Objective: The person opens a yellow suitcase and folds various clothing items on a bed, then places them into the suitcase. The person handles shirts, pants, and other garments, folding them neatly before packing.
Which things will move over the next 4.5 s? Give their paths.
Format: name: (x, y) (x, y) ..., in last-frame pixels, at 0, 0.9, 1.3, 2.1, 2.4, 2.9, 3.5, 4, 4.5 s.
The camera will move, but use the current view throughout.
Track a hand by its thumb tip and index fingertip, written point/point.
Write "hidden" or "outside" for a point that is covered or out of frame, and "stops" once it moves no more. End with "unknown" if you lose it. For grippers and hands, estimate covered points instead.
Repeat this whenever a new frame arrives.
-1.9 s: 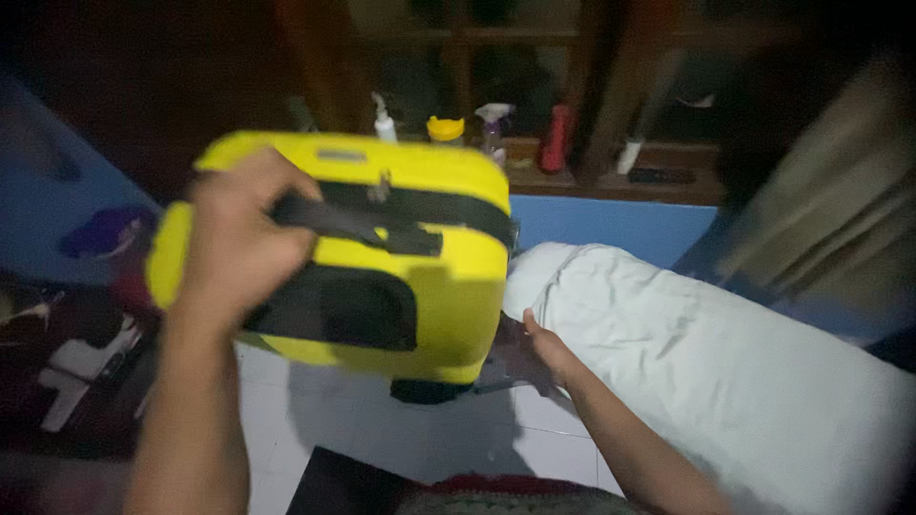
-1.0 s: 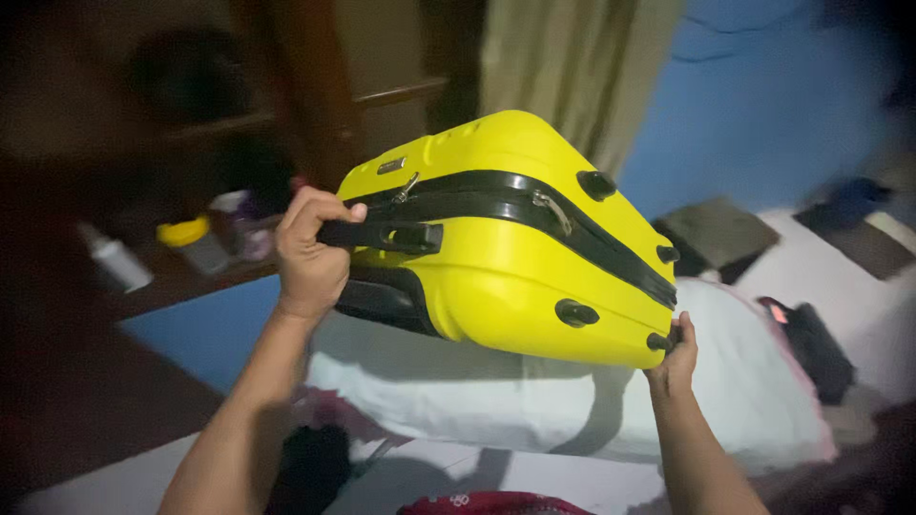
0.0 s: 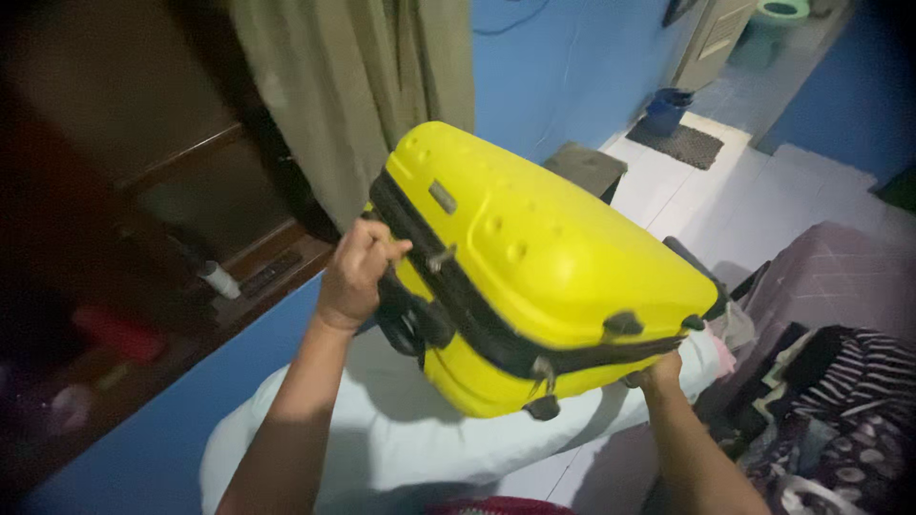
yellow hard-shell suitcase: (532, 269) (468, 354) (462, 357) (454, 355) (459, 359) (459, 352) (453, 317) (447, 288) (470, 289)
left hand: (402, 253)/(392, 252) (341, 437)/(352, 414) (355, 470)/(345, 440) (332, 426)/(326, 421) (314, 362)/(308, 364) (336, 296)/(345, 295) (375, 268)/(377, 269) (364, 234)/(356, 238) (371, 236)/(369, 249)
right hand: (653, 324)/(642, 309) (503, 474)/(494, 480) outside outside outside (458, 503)/(473, 501) (384, 252)/(392, 250) (378, 258)/(384, 255) (494, 211)/(496, 201)

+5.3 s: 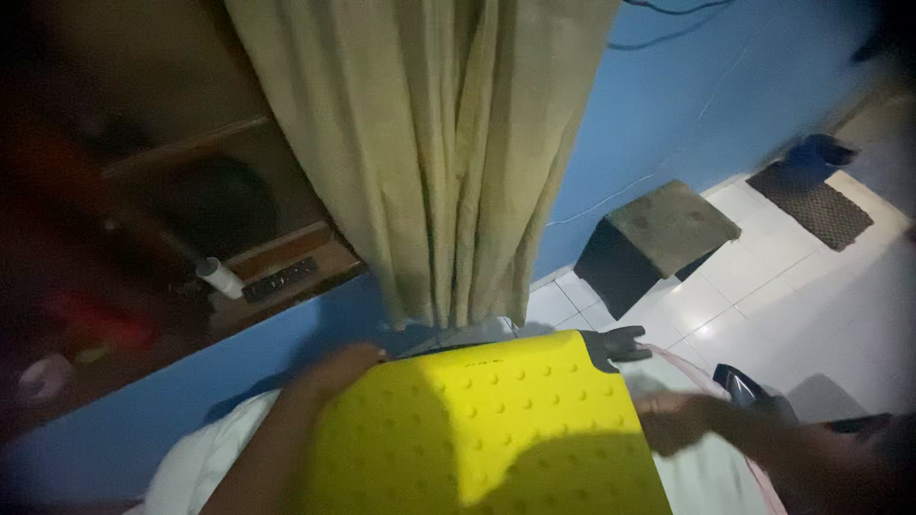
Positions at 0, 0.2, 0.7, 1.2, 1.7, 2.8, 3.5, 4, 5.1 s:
yellow hard-shell suitcase: (479, 443) (476, 444) (469, 471) outside outside outside outside stops
left hand: (376, 351)/(381, 365) (381, 352)/(380, 359) (387, 338)/(386, 348) (399, 387)/(377, 393) outside (213, 461)/(177, 448) (301, 505)/(289, 465) outside outside
right hand: (632, 381)/(623, 386) (655, 430)/(645, 436) (683, 507)/(665, 511) (645, 435)/(627, 435) (680, 474)/(670, 477) outside outside outside/(382, 495) outside

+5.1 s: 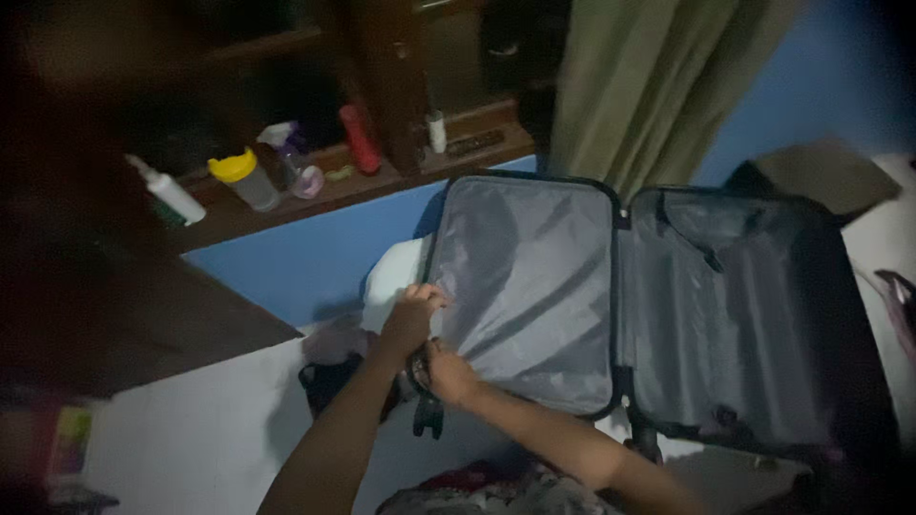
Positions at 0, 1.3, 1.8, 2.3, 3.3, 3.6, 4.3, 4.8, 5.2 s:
yellow hard-shell suitcase: (624, 312) (610, 295) (608, 284) (618, 298) (614, 311) stops
left hand: (427, 316)/(445, 303) (424, 264)/(419, 247) (430, 276)/(422, 259) (439, 278)/(423, 259) (455, 321)/(449, 296) (467, 325)/(452, 315) (482, 355)/(527, 338) (507, 365)/(535, 349) (445, 343)/(432, 339)
right hand: (423, 372)/(431, 345) (440, 259)/(443, 257) (464, 175)/(467, 178) (594, 185)/(598, 189) (502, 386)/(499, 356) (495, 376)/(496, 359) (414, 375)/(417, 360) (415, 370)/(417, 356) (420, 385)/(417, 379)

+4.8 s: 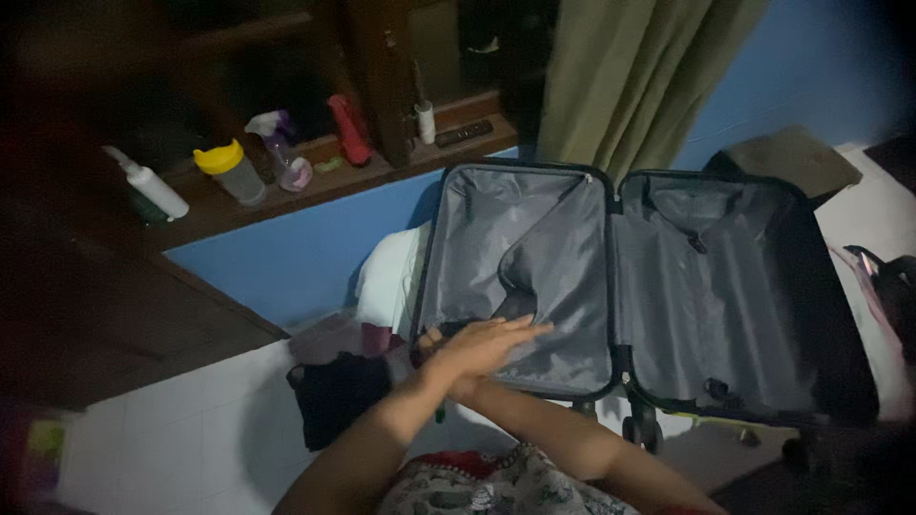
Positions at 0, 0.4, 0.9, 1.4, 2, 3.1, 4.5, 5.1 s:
left hand: (523, 345)/(550, 328) (453, 330)/(439, 327) (437, 293)/(432, 304) (642, 341)/(607, 347) (556, 291)/(536, 253) (531, 242)/(512, 241) (680, 243)/(693, 234) (721, 144)/(717, 143)
right hand: (424, 359)/(425, 345) (431, 373)/(428, 367) (528, 386)/(527, 383) (649, 310)/(670, 285) (627, 364)/(661, 326) (548, 336)/(561, 342) (740, 386)/(748, 397) (838, 422)/(864, 413)

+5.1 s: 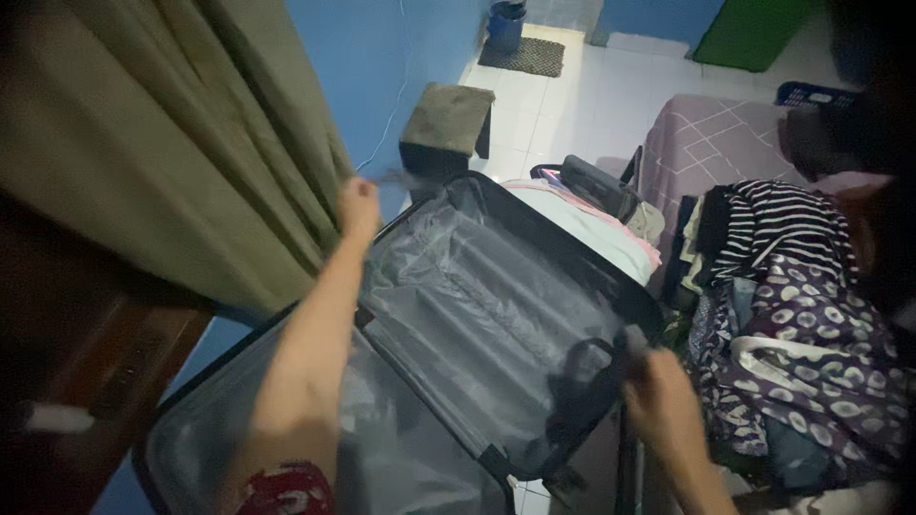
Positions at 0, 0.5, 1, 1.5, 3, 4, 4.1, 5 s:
folded navy garment: hidden hidden hidden outside outside (618, 384) (578, 396) (544, 346)
left hand: (372, 182)/(370, 182) (346, 215)/(330, 208) (571, 374)/(566, 318) outside outside (521, 383)/(541, 358) (518, 391)/(525, 374) (519, 349)/(502, 345)
right hand: (629, 383)/(636, 360) (634, 466)/(638, 437) outside/(726, 500) outside outside (647, 331)/(643, 304) (612, 322)/(612, 307) (575, 337)/(578, 312)

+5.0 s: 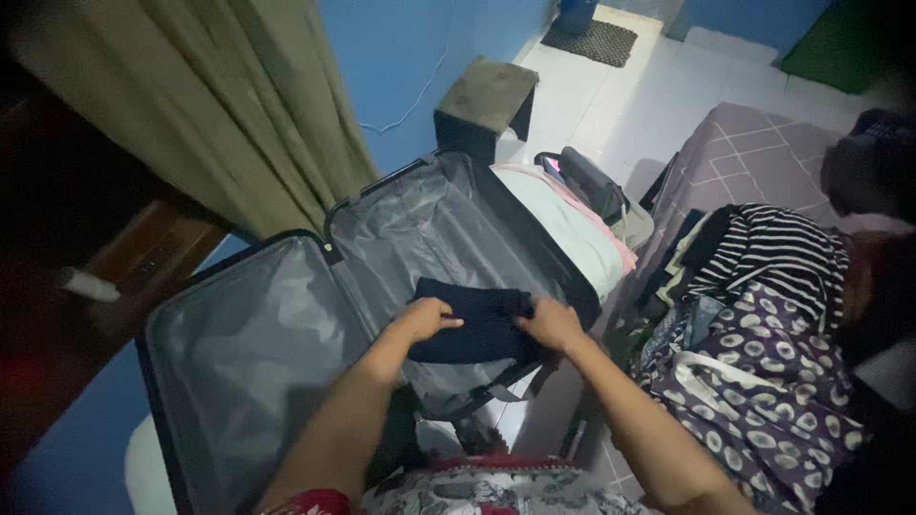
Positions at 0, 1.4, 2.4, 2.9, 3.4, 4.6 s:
folded navy garment: (475, 323) (490, 384) outside outside outside outside
left hand: (460, 324)/(448, 317) (469, 371)/(478, 342) outside outside outside outside
right hand: (517, 324)/(530, 301) (553, 380)/(542, 344) outside outside outside outside

